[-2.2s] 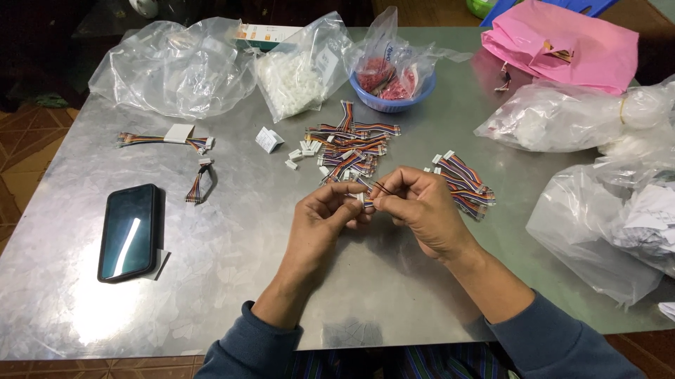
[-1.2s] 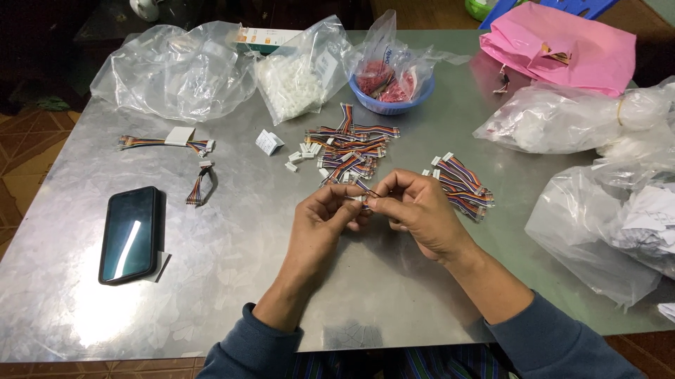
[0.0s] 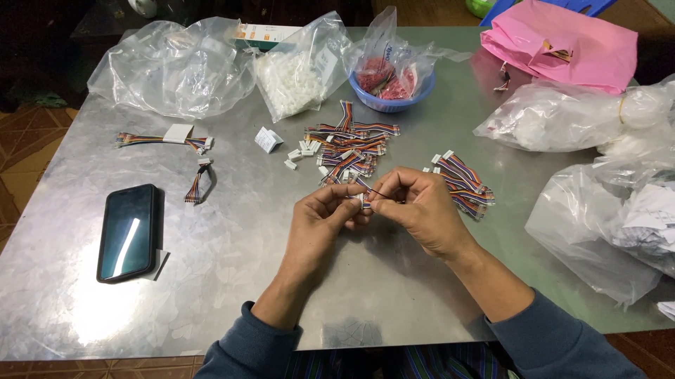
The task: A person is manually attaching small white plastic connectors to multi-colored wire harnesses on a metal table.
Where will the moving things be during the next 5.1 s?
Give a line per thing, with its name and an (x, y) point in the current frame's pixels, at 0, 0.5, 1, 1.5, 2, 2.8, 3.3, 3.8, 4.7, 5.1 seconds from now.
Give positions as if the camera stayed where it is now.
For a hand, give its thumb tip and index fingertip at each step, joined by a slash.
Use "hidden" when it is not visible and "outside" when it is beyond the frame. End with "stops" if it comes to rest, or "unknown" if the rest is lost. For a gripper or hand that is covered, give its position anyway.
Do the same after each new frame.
multicolored wire harness with white connector: (370, 196) (370, 194) (371, 200) (369, 201) (369, 203) (428, 176) (462, 165) stops
multicolored wire harness: hidden hidden hidden hidden hidden (346, 163) (337, 160) (353, 152) (372, 191) (387, 191)
left hand: (358, 202)/(362, 189) (364, 200)/(364, 192) (360, 200)/(364, 193) (358, 200)/(364, 190) (359, 201)/(367, 190) (328, 208)/(321, 169) (335, 209)/(329, 181) (347, 199)/(347, 187) (358, 196)/(367, 203) (357, 196)/(361, 199)
right hand: (369, 206)/(376, 202) (364, 200)/(370, 195) (372, 198)/(380, 198) (371, 205)/(379, 204) (370, 205)/(375, 204) (402, 184)/(403, 175) (345, 173)/(342, 170) (358, 155)/(357, 149) (385, 180)/(387, 188) (374, 182)/(374, 182)

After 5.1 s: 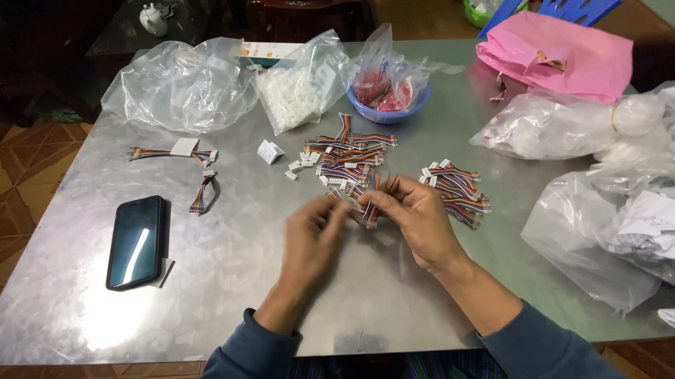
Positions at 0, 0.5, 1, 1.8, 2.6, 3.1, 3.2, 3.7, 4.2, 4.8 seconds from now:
left hand: (349, 205)/(354, 208) (336, 218)/(332, 212) (343, 208)/(342, 196) (347, 204)/(350, 190) (347, 205)/(350, 190) (345, 207)/(349, 193) (347, 209)/(350, 195) (345, 205)/(348, 194) (353, 212)/(354, 195) (352, 213)/(354, 194)
right hand: (366, 192)/(366, 192) (373, 197)/(372, 197) (366, 204)/(370, 204) (358, 214)/(362, 208) (361, 214)/(363, 209) (353, 218)/(357, 211) (355, 217)/(357, 211) (358, 209)/(359, 209) (362, 210)/(367, 205) (361, 216)/(369, 211)

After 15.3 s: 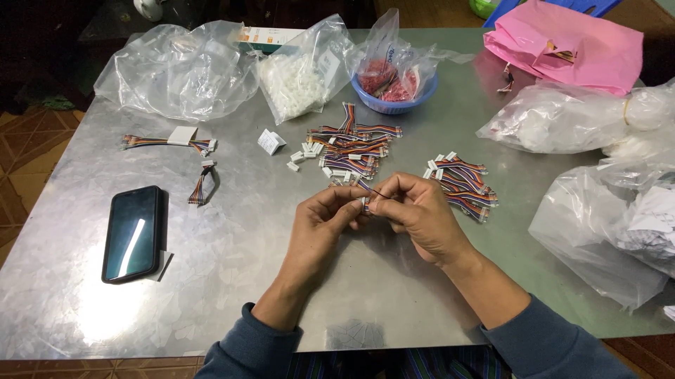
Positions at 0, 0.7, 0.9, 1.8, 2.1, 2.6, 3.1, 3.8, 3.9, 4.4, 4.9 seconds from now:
multicolored wire harness: (371, 197) (371, 202) (370, 205) (365, 200) (426, 187) (437, 194) (468, 214) stops
small white plastic connector: (363, 202) (363, 202) (361, 203) (361, 204) (399, 177) hidden hidden (432, 172) stops
multicolored wire harness: hidden hidden hidden hidden (355, 213) (355, 213) (339, 201) (382, 196) (388, 190) (376, 185) (368, 188)
left hand: (361, 201)/(368, 191) (360, 204)/(366, 194) (360, 204)/(366, 194) (359, 202)/(366, 193) (331, 202)/(338, 184) (345, 219)/(349, 187) (342, 201)/(345, 198) (372, 209)/(376, 210) (384, 216)/(368, 200) (368, 205)/(371, 205) (356, 199)/(367, 205)
right hand: (370, 209)/(379, 207) (370, 204)/(378, 201) (372, 207)/(381, 206) (368, 207)/(373, 204) (409, 180)/(413, 173) (391, 208)/(389, 198) (402, 179)/(401, 182) (371, 194)/(375, 194) (374, 191)/(383, 195) (360, 201)/(366, 204) (371, 193)/(380, 204)

